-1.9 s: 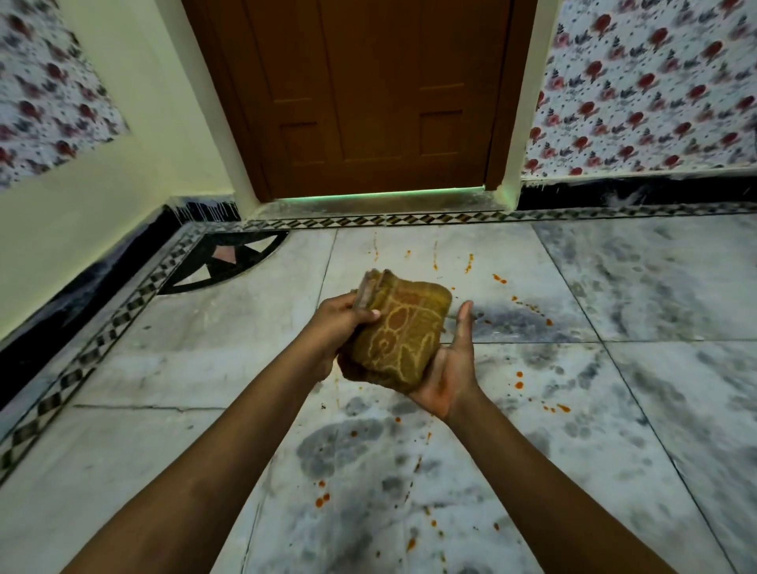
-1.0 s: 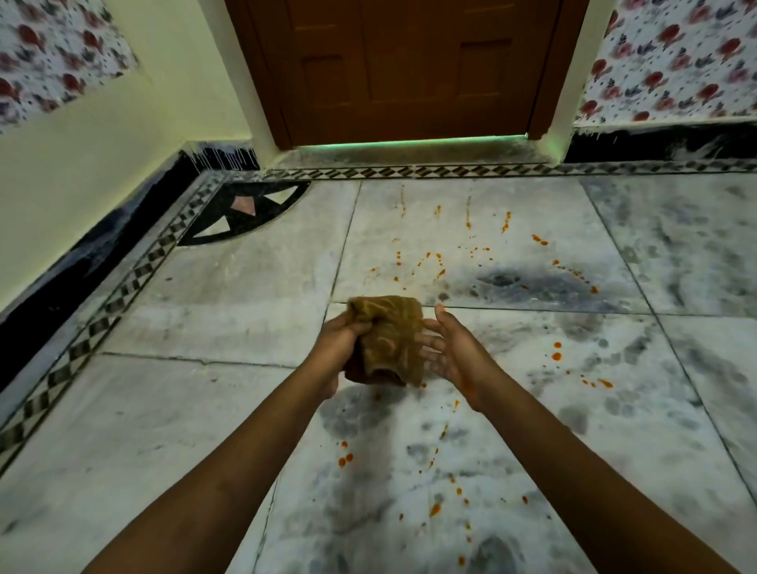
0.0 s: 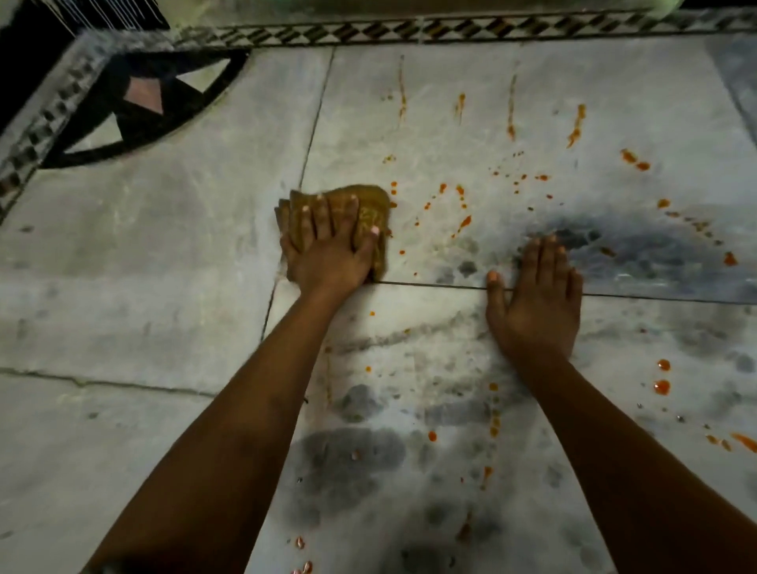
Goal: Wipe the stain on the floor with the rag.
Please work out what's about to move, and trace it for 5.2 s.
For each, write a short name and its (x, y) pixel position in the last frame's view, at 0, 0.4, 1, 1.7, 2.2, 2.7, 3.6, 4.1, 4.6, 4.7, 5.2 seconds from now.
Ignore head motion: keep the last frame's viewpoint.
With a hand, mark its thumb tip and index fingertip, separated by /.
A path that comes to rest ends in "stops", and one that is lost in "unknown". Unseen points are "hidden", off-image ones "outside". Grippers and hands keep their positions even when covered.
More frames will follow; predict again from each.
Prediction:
folded mustard-yellow rag: (337, 231) (372, 237) (366, 220) (361, 124) (347, 140) (366, 120) (413, 96) (451, 75) (454, 93) (451, 132) (441, 166)
left hand: (369, 227)/(349, 194) (400, 252)/(397, 212) (389, 230)/(387, 195) (390, 126)/(375, 101) (374, 145)/(361, 119) (391, 125)/(382, 98) (434, 107)/(429, 80) (482, 82)/(473, 57) (484, 101)/(476, 73) (476, 147)/(476, 114) (469, 177)/(467, 141)
right hand: (493, 273)/(537, 241) (492, 273)/(538, 241) (493, 271)/(540, 239) (495, 271)/(539, 241) (492, 274)/(544, 243) (513, 201)/(579, 179) (519, 197)/(576, 179) (519, 198)/(577, 180) (519, 196)/(577, 179) (517, 197)/(576, 181) (525, 198)/(578, 177)

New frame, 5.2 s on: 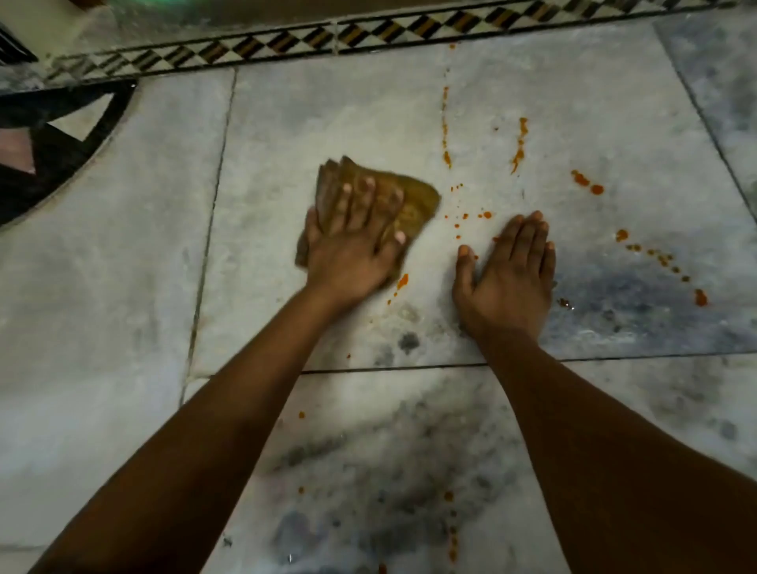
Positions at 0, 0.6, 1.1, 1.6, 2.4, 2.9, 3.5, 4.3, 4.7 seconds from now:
folded mustard-yellow rag: (368, 215) (354, 308) (368, 336) (436, 232) (382, 129) (416, 98) (460, 109) (492, 157) (490, 175)
left hand: (401, 227)/(395, 182) (384, 322)/(376, 268) (405, 358)/(395, 293) (468, 243)/(465, 198) (407, 134)/(394, 103) (437, 104)/(432, 75) (479, 121)/(487, 90) (516, 169)/(527, 133) (519, 191)/(527, 151)
right hand: (467, 247)/(526, 213) (473, 244)/(527, 215) (511, 295)/(552, 245) (515, 291)/(551, 252) stops

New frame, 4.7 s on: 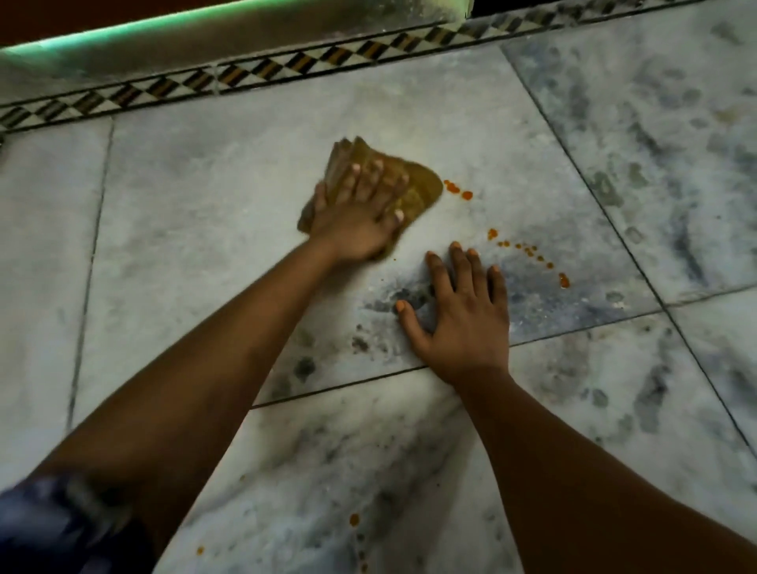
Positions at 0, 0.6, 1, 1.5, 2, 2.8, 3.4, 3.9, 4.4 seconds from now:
folded mustard-yellow rag: (370, 193) (335, 266) (357, 278) (416, 285) (409, 259) (431, 218) (412, 185) (459, 224) (491, 226)
left hand: (398, 205)/(400, 167) (358, 283)/(361, 237) (395, 307)/(389, 255) (460, 298)/(449, 252) (454, 271)/(438, 230) (456, 226)/(456, 191) (438, 189)/(427, 158) (497, 231)/(467, 188) (516, 243)/(532, 202)
right hand: (404, 297)/(434, 255) (405, 298)/(437, 252) (409, 308)/(438, 253) (586, 358)/(638, 298) (574, 349)/(620, 289) (575, 342)/(625, 288) (573, 340)/(623, 291) (574, 340)/(624, 287) (577, 341)/(637, 290)

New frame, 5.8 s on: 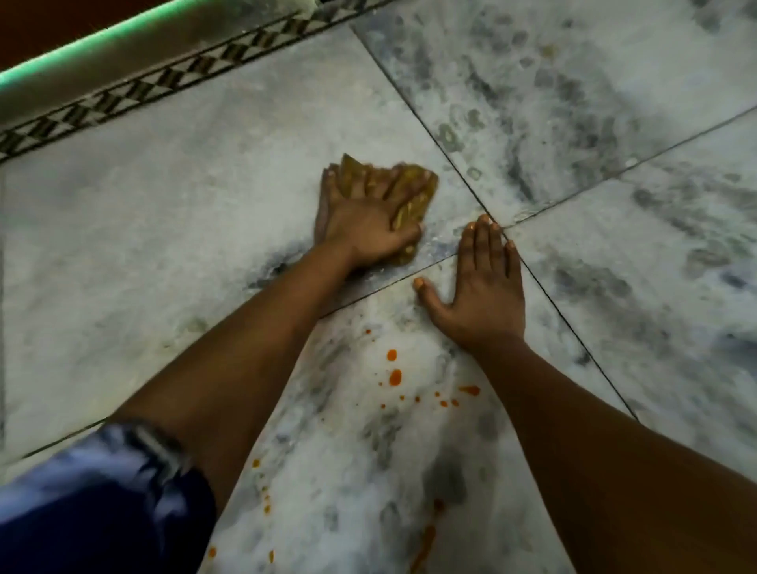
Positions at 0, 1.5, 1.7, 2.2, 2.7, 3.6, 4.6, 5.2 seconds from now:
folded mustard-yellow rag: (378, 208) outside (48, 479) (30, 530) outside (148, 522) outside outside
left hand: (424, 226)/(423, 172) outside/(0, 558) (71, 458)/(41, 421) (76, 507)/(53, 458) (112, 573)/(105, 501) (200, 522)/(189, 448) outside outside
right hand: (421, 277)/(472, 222) outside/(300, 466) outside/(305, 461) (265, 573)/(309, 459) outside/(304, 465) outside/(304, 464) outside/(318, 517) outside/(318, 516)

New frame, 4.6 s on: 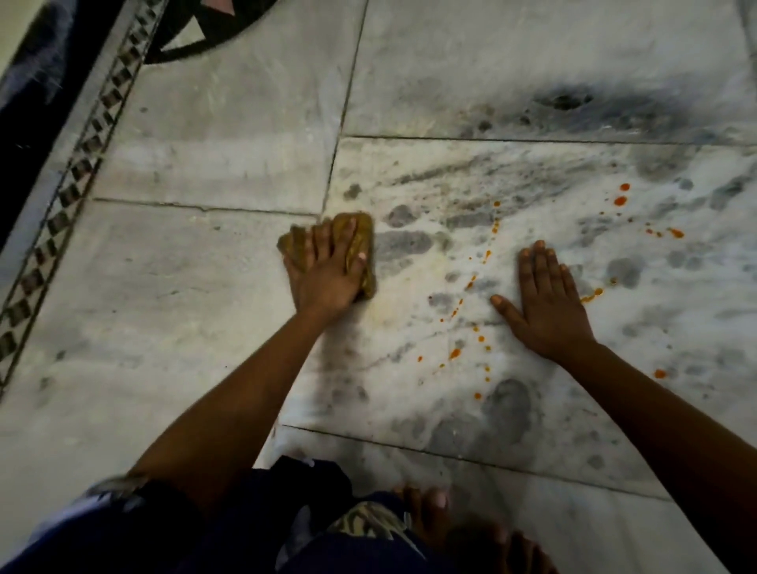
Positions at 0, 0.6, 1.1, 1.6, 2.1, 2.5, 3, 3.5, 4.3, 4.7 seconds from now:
folded mustard-yellow rag: (329, 257) (371, 249) (354, 243) (401, 236) (463, 236) (502, 221) (485, 197) (461, 227) (427, 327) (470, 332)
left hand: (361, 250)/(345, 217) (405, 255)/(401, 222) (385, 249)/(381, 214) (431, 253)/(434, 214) (481, 259)/(493, 226) (530, 253)/(540, 217) (520, 214)/(521, 178) (494, 241)/(497, 208) (451, 357)/(463, 314) (508, 367)/(511, 319)
right hand: (496, 293)/(527, 249) (493, 295)/(526, 249) (495, 296)/(527, 247) (510, 299)/(535, 260) (593, 303)/(635, 274) (590, 300)/(634, 272) (597, 305)/(639, 267) (538, 346)/(566, 307) (525, 360)/(545, 319) (528, 361)/(546, 320)

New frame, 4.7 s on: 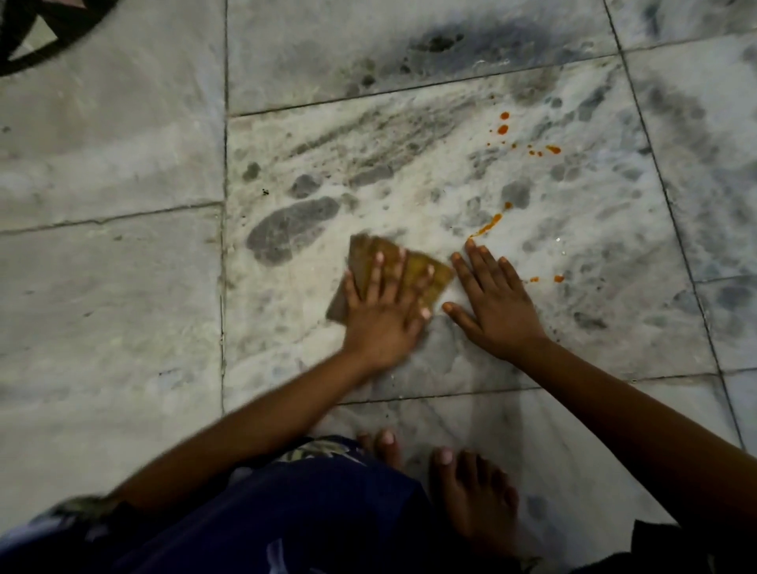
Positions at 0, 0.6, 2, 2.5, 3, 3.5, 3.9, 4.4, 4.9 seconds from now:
folded mustard-yellow rag: (388, 282) (376, 342) (421, 229) (452, 188) (439, 168) (424, 145) (464, 146) (494, 161) (543, 163)
left hand: (427, 304)/(423, 260) (414, 363)/(413, 317) (451, 252)/(462, 216) (485, 202)/(489, 169) (476, 174)/(477, 143) (458, 150)/(453, 118) (492, 164)/(492, 132) (520, 187)/(528, 150) (570, 191)/(580, 158)
right hand: (444, 295)/(458, 255) (438, 309)/(460, 262) (559, 315)/(604, 276) (574, 301)/(627, 267) (580, 298)/(626, 267) (593, 259)/(635, 228) stops

